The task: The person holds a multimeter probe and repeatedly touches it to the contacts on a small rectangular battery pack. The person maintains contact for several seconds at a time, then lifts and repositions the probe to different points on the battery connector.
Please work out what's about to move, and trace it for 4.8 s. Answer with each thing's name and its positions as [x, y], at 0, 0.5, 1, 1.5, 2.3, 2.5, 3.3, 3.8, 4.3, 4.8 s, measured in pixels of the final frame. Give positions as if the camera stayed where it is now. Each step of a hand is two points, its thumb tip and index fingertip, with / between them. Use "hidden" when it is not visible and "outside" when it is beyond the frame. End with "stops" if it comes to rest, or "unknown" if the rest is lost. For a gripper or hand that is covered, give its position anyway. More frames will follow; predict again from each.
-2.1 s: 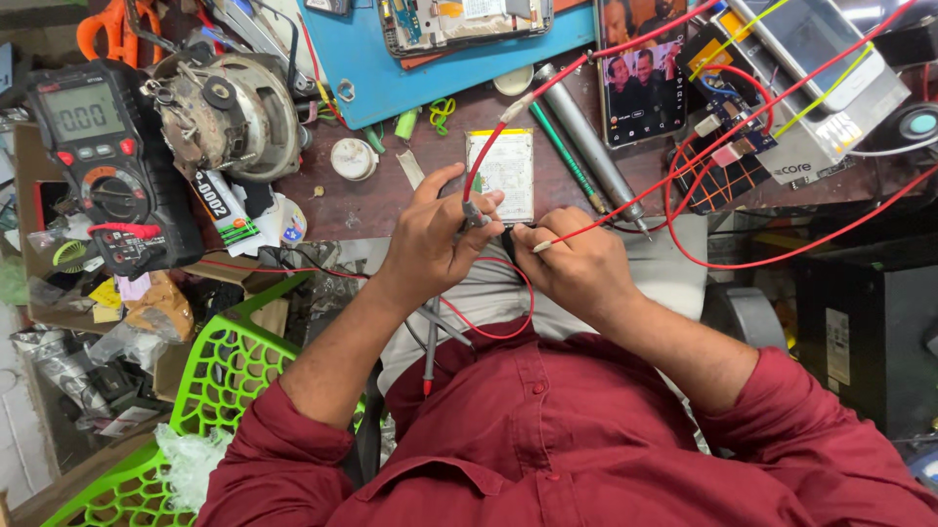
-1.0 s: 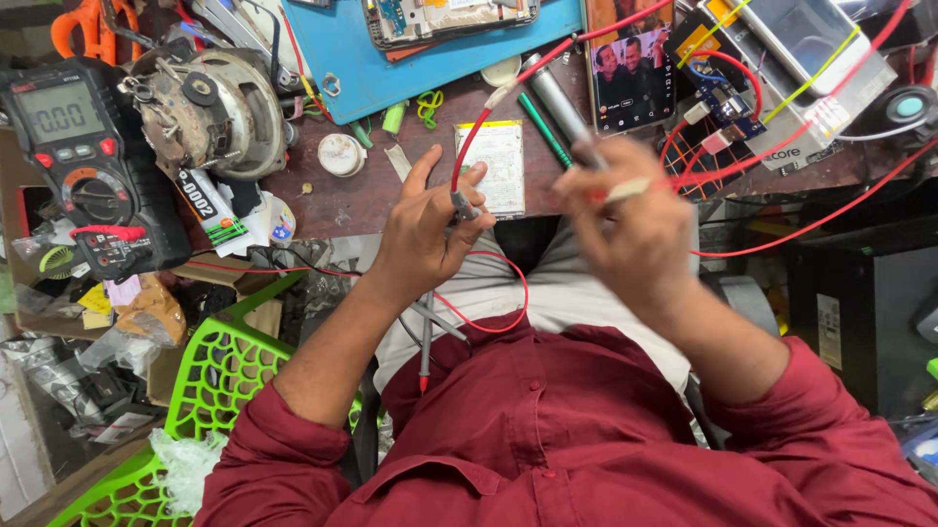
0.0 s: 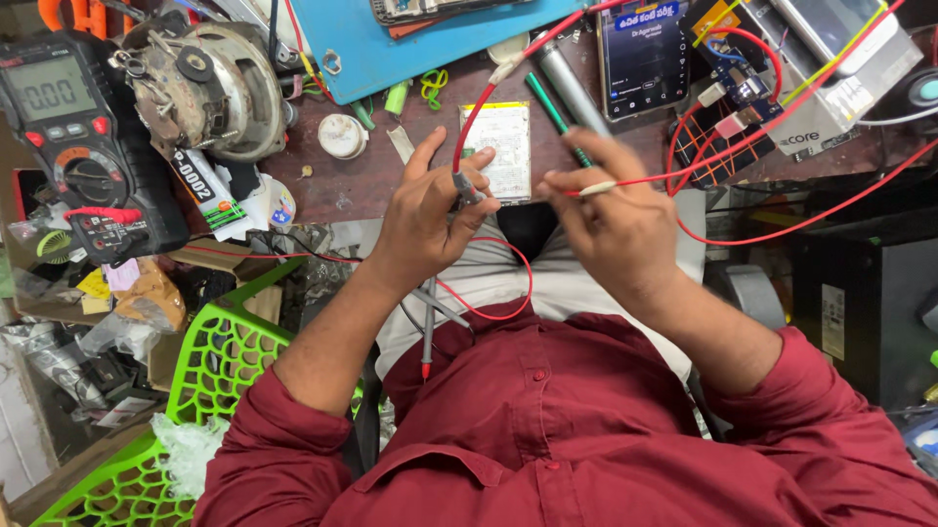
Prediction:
white-taped test probe with thin red lead: [582, 192] [582, 184] [566, 210] [553, 220] [536, 222] [533, 222] [524, 212] stops
left hand: [495, 205]/[475, 185] [494, 205]/[474, 185] [496, 205]/[478, 178] [498, 205]/[480, 165] [496, 205]/[476, 169] [496, 202]/[476, 175] [494, 191]/[476, 169] stops
right hand: [546, 189]/[560, 180] [538, 184]/[544, 171] [533, 213]/[528, 194] [519, 213]/[528, 211] [514, 211]/[520, 213] [514, 210]/[519, 210] [516, 196]/[508, 190] [517, 200]/[505, 190] stops

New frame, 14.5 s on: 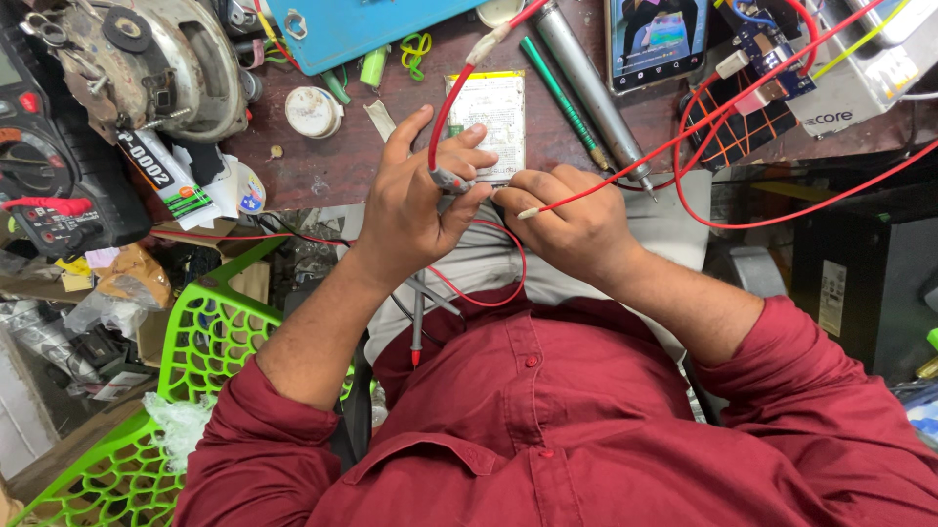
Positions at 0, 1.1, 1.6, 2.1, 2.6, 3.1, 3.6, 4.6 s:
white-taped test probe with thin red lead: [520, 211] [523, 211] [523, 211] [523, 211] [522, 211] [522, 211] [522, 212] [561, 204]
right hand: [509, 207]/[500, 196] [510, 206]/[501, 195] [510, 206]/[502, 195] [510, 205]/[500, 196] [510, 206]/[501, 195] [509, 207]/[500, 196] [508, 206]/[500, 197] [528, 194]/[532, 196]

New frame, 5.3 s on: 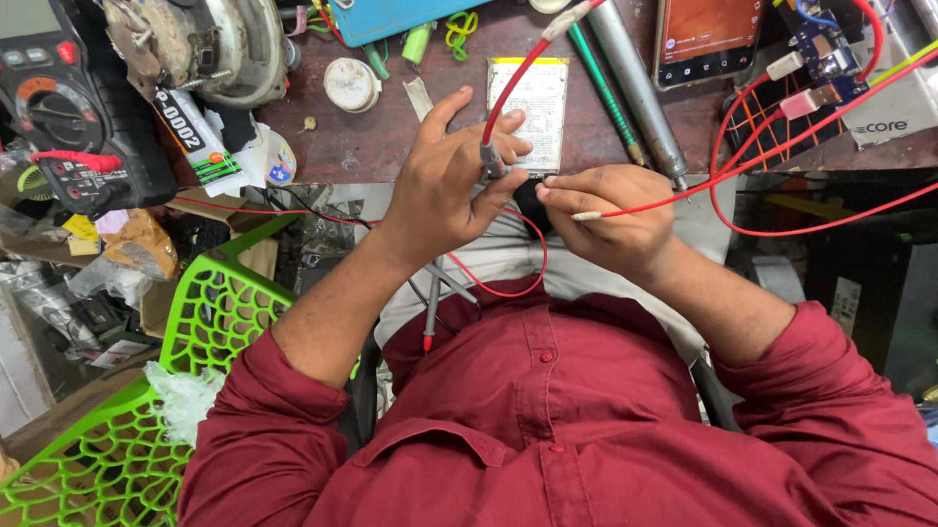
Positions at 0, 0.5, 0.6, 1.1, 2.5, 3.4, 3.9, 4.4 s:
white-taped test probe with thin red lead: [577, 214] [563, 212] [558, 210] [557, 208] [662, 95] [576, 210] [564, 206] [557, 207]
right hand: [545, 197]/[546, 195] [538, 195]/[538, 192] [541, 196]/[537, 191] [550, 198]/[535, 185] [632, 98]/[629, 97] [546, 192]/[563, 197] [543, 191]/[553, 195] [550, 196]/[546, 190]

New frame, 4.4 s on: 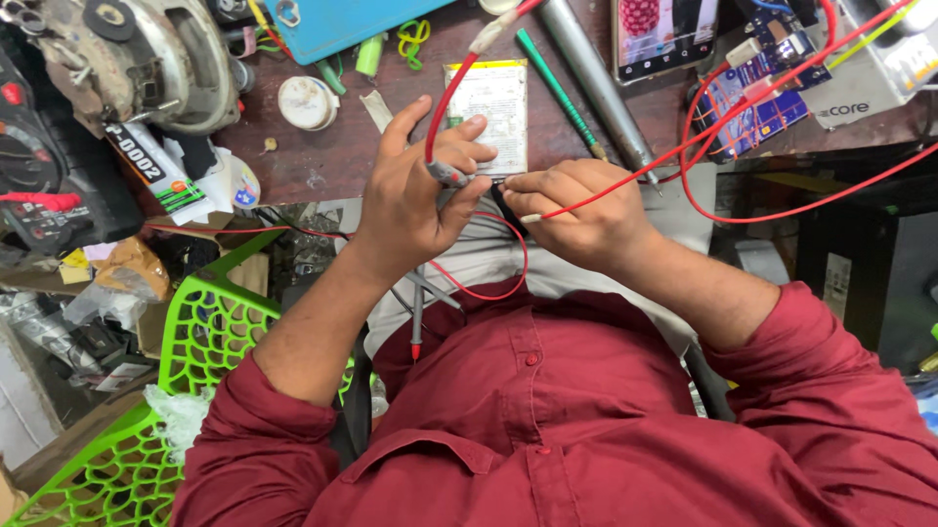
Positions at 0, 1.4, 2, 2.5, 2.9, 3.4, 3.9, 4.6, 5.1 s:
grey test probe with thick red lead: [446, 173] [444, 174] [443, 173] [440, 173] [439, 172] [436, 173] [437, 187] [501, 280] [473, 256]
white-taped test probe with thin red lead: [525, 215] [516, 213] [515, 209] [516, 210] [517, 207] [517, 209] [530, 235] [583, 329] [554, 303]
left hand: [488, 178]/[462, 165] [488, 181]/[464, 167] [488, 179]/[461, 166] [486, 180]/[461, 168] [486, 177]/[464, 164] [485, 177]/[464, 164] [495, 201]/[478, 181] [558, 276]/[531, 263] [531, 260]/[512, 241]
right hand: [517, 204]/[511, 199] [487, 210]/[510, 199] [486, 209]/[507, 196] [488, 208]/[507, 196] [490, 205]/[510, 194] [489, 204]/[512, 198] [506, 239]/[534, 236] [550, 344]/[586, 330] [526, 317]/[557, 307]

